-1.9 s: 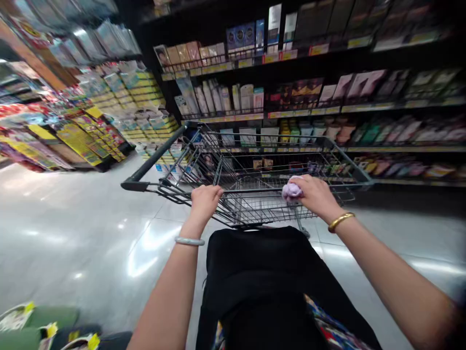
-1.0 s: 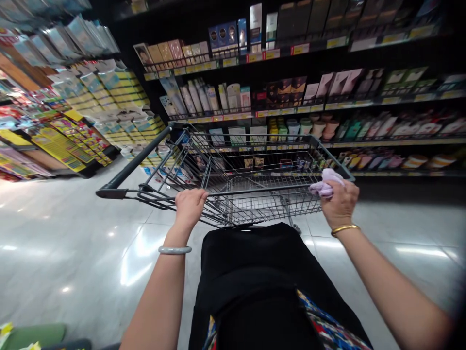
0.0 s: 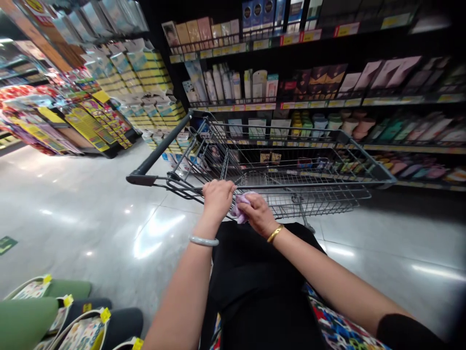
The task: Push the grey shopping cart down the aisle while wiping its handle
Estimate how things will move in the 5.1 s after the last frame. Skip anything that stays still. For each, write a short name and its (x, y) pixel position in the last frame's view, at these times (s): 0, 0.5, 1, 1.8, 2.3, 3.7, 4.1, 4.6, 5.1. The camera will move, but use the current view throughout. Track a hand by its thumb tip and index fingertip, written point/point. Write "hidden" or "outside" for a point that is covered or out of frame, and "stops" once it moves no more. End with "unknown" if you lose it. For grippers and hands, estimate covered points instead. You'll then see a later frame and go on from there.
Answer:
light purple cloth: (241, 206) (244, 210) (254, 218) (272, 218) (316, 189) (332, 189) (336, 191) (301, 210) (301, 218)
left hand: (236, 186)/(233, 191) (235, 187)/(233, 192) (235, 187)/(233, 192) (236, 187)/(232, 193) (235, 188)/(231, 193) (247, 176)/(242, 178) (302, 183)/(288, 186) (296, 183)/(281, 186) (295, 184)/(281, 187)
right hand: (246, 211)/(239, 207) (237, 220)/(230, 219) (248, 225)/(245, 223) (279, 220)/(271, 216) (310, 192)/(314, 185) (337, 192)/(332, 181) (343, 195)/(334, 183) (298, 217)/(289, 213) (300, 222)/(290, 220)

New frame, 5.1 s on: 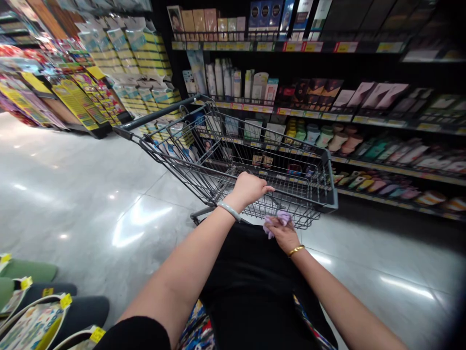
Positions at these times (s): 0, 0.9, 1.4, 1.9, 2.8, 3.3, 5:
grey wire shopping cart: (239, 161) (237, 158) (240, 157) (240, 155) (229, 151) (224, 159) (229, 160)
light purple cloth: (277, 222) (297, 229) (306, 220) (295, 212) (271, 195) (268, 187) (273, 214)
left hand: (273, 187)/(260, 189) (273, 187)/(260, 189) (261, 185)/(253, 188) (301, 209)/(290, 208) (256, 205)/(255, 209) (252, 211)/(247, 215) (259, 214)/(248, 214)
right hand: (275, 225)/(266, 222) (305, 232)/(298, 224) (308, 217)/(313, 212) unknown

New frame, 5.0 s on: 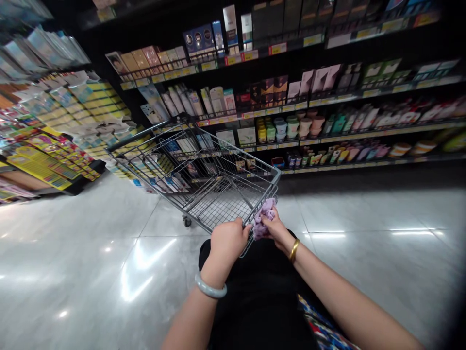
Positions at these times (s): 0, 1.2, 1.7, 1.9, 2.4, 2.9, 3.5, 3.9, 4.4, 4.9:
grey wire shopping cart: (204, 183) (204, 183) (204, 181) (203, 181) (202, 183) (205, 184) (210, 189) (215, 187) (221, 189) (222, 190)
light purple cloth: (264, 219) (261, 215) (251, 240) (252, 247) (259, 238) (262, 230) (280, 219) (282, 224) (287, 235) (260, 239)
left hand: (248, 226)/(239, 229) (246, 228)/(238, 230) (245, 227)/(238, 229) (245, 228)/(238, 230) (245, 228)/(238, 231) (242, 238)/(235, 239) (242, 250)/(236, 252) (242, 247)/(234, 247) (239, 258)/(231, 258) (239, 261)/(232, 261)
right hand: (261, 215)/(266, 207) (261, 221)/(262, 209) (249, 246)/(248, 234) (250, 245)/(251, 236) (259, 232)/(260, 227) (264, 226)/(265, 219) (280, 215)/(286, 211) (281, 219)/(286, 212) (287, 230)/(292, 223) (272, 246)/(261, 239)

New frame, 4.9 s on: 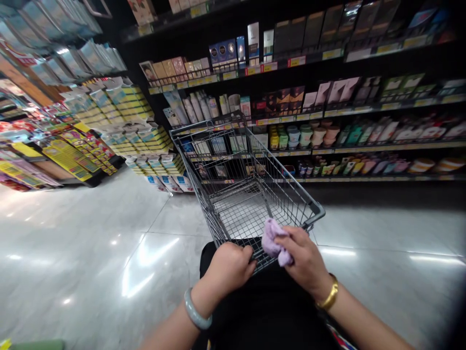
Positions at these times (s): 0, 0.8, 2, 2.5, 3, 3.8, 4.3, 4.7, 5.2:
grey wire shopping cart: (239, 191) (241, 196) (253, 200) (250, 199) (246, 202) (250, 205) (253, 207) (256, 207) (254, 197)
light purple cloth: (275, 241) (285, 231) (282, 239) (290, 236) (307, 234) (307, 249) (319, 248) (286, 250) (289, 266)
left hand: (253, 261)/(245, 260) (263, 259)/(254, 264) (250, 257)/(250, 265) (250, 257)/(251, 263) (251, 257)/(251, 264) (253, 263)/(253, 273) (251, 260)/(249, 268) (233, 248)/(229, 256) (219, 234)/(214, 243)
right hand: (287, 249)/(277, 241) (287, 233)/(288, 232) (290, 245)/(283, 241) (301, 240)/(290, 236) (316, 232)/(307, 233) (317, 255)/(306, 252) (328, 242)/(323, 242) (292, 254)/(287, 248) (301, 269)/(296, 269)

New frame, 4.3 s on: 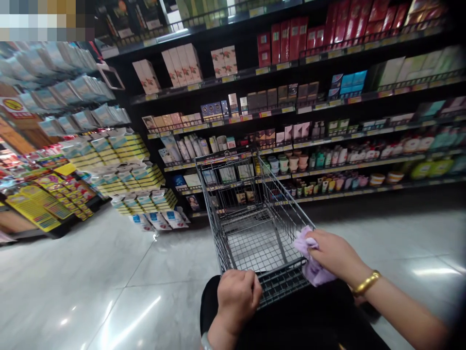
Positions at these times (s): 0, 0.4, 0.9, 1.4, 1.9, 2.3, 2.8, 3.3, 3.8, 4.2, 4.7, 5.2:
grey wire shopping cart: (249, 226) (251, 226) (248, 218) (237, 215) (233, 216) (235, 216) (235, 214) (240, 215) (249, 209) (248, 208) (248, 209) (258, 207)
light purple cloth: (309, 255) (282, 261) (287, 275) (275, 266) (257, 258) (255, 260) (269, 256) (268, 238) (251, 273) (246, 256) (250, 223) (243, 235)
left hand: (253, 277)/(253, 286) (235, 268)/(232, 278) (221, 259)/(216, 270) (204, 251)/(208, 252) (255, 271)/(247, 251) (260, 275)/(256, 283) (255, 282)/(251, 293) (254, 293)/(249, 303) (255, 285)/(249, 292) (245, 278)/(237, 289) (224, 272)/(216, 283) (208, 276)/(211, 266)
right hand: (314, 248)/(311, 249) (288, 263)/(283, 260) (296, 274)/(293, 276) (284, 264)/(274, 263) (264, 257)/(262, 258) (260, 255)/(258, 254) (258, 256)/(257, 254) (255, 262)/(255, 260) (256, 274)/(248, 268) (252, 260)/(248, 256) (253, 231)/(251, 229) (247, 245)/(242, 238)

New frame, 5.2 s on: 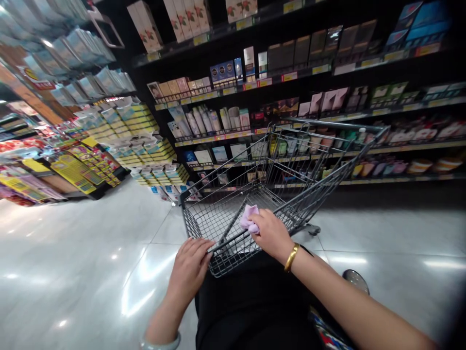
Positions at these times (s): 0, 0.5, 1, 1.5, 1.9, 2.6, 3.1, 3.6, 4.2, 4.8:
grey wire shopping cart: (268, 191) (277, 189) (280, 191) (278, 186) (279, 187) (278, 190) (275, 187) (273, 189) (277, 184) (274, 181)
light purple cloth: (250, 219) (223, 233) (233, 229) (253, 218) (264, 211) (263, 218) (273, 206) (275, 203) (276, 203) (292, 195)
left hand: (212, 253)/(215, 245) (217, 238)/(217, 243) (224, 234)/(226, 231) (238, 228)/(239, 231) (238, 228)/(238, 232) (237, 231)/(238, 236) (258, 224)/(258, 216) (255, 220)/(256, 225) (257, 207)/(256, 205) (262, 207)/(261, 214)
right hand: (253, 229)/(248, 222) (231, 240)/(223, 230) (242, 231)/(234, 225) (258, 227)/(246, 217) (265, 222)/(254, 215) (270, 225)/(257, 217) (277, 219)/(265, 209) (281, 214)/(271, 204) (281, 210)/(272, 200) (298, 206)/(287, 194)

